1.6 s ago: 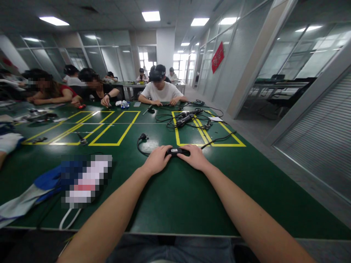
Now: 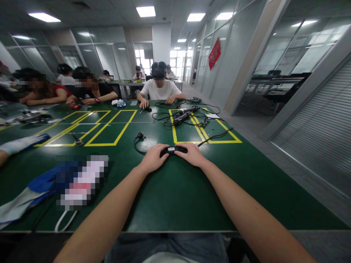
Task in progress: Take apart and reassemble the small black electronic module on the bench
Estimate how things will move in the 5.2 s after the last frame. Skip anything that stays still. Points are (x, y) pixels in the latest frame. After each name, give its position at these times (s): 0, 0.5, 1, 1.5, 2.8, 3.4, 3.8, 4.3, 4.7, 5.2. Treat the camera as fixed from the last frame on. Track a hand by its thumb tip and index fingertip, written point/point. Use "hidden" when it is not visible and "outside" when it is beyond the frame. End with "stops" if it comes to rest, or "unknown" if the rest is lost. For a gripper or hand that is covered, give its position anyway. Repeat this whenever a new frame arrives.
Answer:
black module cover with white label: (172, 149) (171, 148) (171, 148) (171, 148) (172, 149) (169, 146) (162, 142) stops
left hand: (168, 154)/(170, 147) (168, 153)/(170, 147) (167, 156)/(166, 144) (166, 150)/(163, 152) (167, 152)/(166, 147) (163, 144)/(162, 143) (160, 147)/(159, 143) (167, 156)/(167, 150) (168, 155)/(168, 146) (161, 154)/(166, 147)
right hand: (174, 152)/(173, 147) (173, 152)/(173, 147) (173, 154)/(174, 147) (175, 150)/(179, 151) (174, 155)/(179, 152) (173, 155)/(178, 153) (173, 155)/(179, 154) (174, 155)/(175, 148) stops

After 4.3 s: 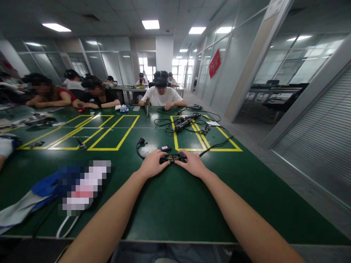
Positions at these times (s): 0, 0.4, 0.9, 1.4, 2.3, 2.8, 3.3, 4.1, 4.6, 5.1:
left hand: (169, 162)/(168, 156) (169, 160)/(170, 152) (163, 160)/(167, 153) (161, 158)/(165, 156) (161, 158)/(166, 157) (162, 158)/(167, 158) (163, 158)/(168, 157) (167, 159)/(167, 163) stops
right hand: (175, 161)/(177, 154) (175, 161)/(176, 153) (180, 160)/(179, 154) (182, 157)/(180, 156) (181, 158)/(179, 157) (181, 158)/(179, 157) (182, 158)/(178, 156) (179, 158)/(178, 161) (179, 157)/(179, 162) (178, 159)/(175, 157)

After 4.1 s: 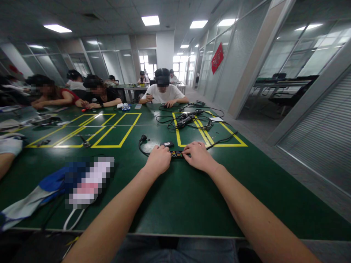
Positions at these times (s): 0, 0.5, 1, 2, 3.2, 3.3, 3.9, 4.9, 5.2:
black module cover with white label: (167, 145) (167, 145) (167, 145) (167, 144) (167, 145) (175, 148) (179, 151) stops
left hand: (169, 156)/(170, 159) (169, 156)/(169, 158) (169, 156)/(174, 153) (168, 151)/(167, 147) (165, 149)/(168, 143) (171, 153)/(176, 146) (173, 156)/(180, 152) (173, 158)/(173, 144) (173, 158)/(175, 149)
right hand: (182, 155)/(181, 158) (182, 154)/(181, 158) (181, 155)/(178, 153) (179, 159)/(179, 149) (181, 160)/(180, 151) (181, 160)/(180, 153) (180, 159)/(179, 149) stops

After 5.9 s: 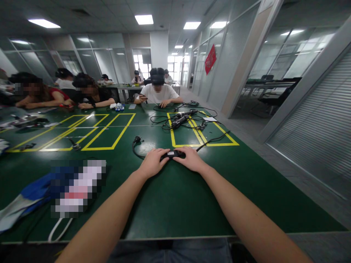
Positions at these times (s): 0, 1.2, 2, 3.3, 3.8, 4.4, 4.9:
left hand: (168, 158)/(171, 151) (167, 159)/(167, 149) (167, 160)/(167, 152) (167, 160)/(166, 150) (167, 158)/(166, 152) (164, 153)/(160, 146) (164, 152)/(162, 148)
right hand: (173, 158)/(172, 151) (172, 158)/(172, 151) (173, 159)/(172, 152) (172, 157)/(172, 150) (172, 157)/(172, 152) (173, 156)/(178, 154) (174, 152)/(180, 155)

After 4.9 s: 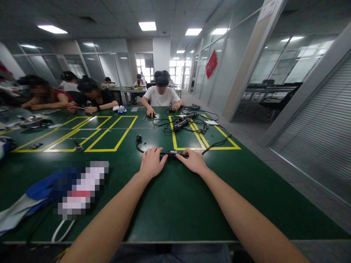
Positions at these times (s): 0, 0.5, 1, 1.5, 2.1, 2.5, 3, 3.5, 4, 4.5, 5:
black module cover with white label: (173, 152) (173, 152) (173, 152) (176, 145) stops
left hand: (166, 155)/(163, 150) (166, 157)/(164, 151) (166, 157)/(164, 154) (167, 158)/(163, 158) (168, 160)/(165, 158) (168, 163)/(165, 161) (170, 164)/(170, 158) stops
right hand: (175, 155)/(182, 158) (177, 155)/(180, 157) (177, 150)/(181, 159) (179, 159)/(181, 158) (180, 158)/(180, 148) (182, 162)/(183, 159) (181, 164)/(176, 155) (177, 164)/(174, 156) stops

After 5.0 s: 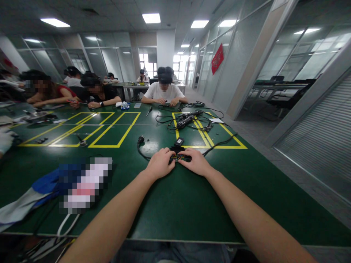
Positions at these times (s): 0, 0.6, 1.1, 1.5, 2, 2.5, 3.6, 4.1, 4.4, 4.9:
black electronic module with circuit board and cable: (178, 158) (178, 157) (179, 157) (179, 158) (178, 158) (177, 152) (177, 150) (177, 151) (178, 152) (179, 153)
left hand: (175, 160)/(176, 156) (174, 162)/(176, 156) (174, 162)/(176, 158) (174, 162)/(175, 157) (173, 162)/(175, 157) (172, 157)/(174, 150) (165, 150)/(166, 150) (166, 150)/(167, 151) (166, 152)/(167, 153) (166, 152)/(167, 154)
right hand: (178, 160)/(176, 155) (179, 161)/(176, 155) (179, 161)/(176, 156) (179, 161)/(176, 156) (179, 161)/(176, 156) (179, 155)/(177, 149) (185, 150)/(179, 147) (186, 151)/(180, 149) (187, 153)/(181, 150) (187, 153)/(184, 151)

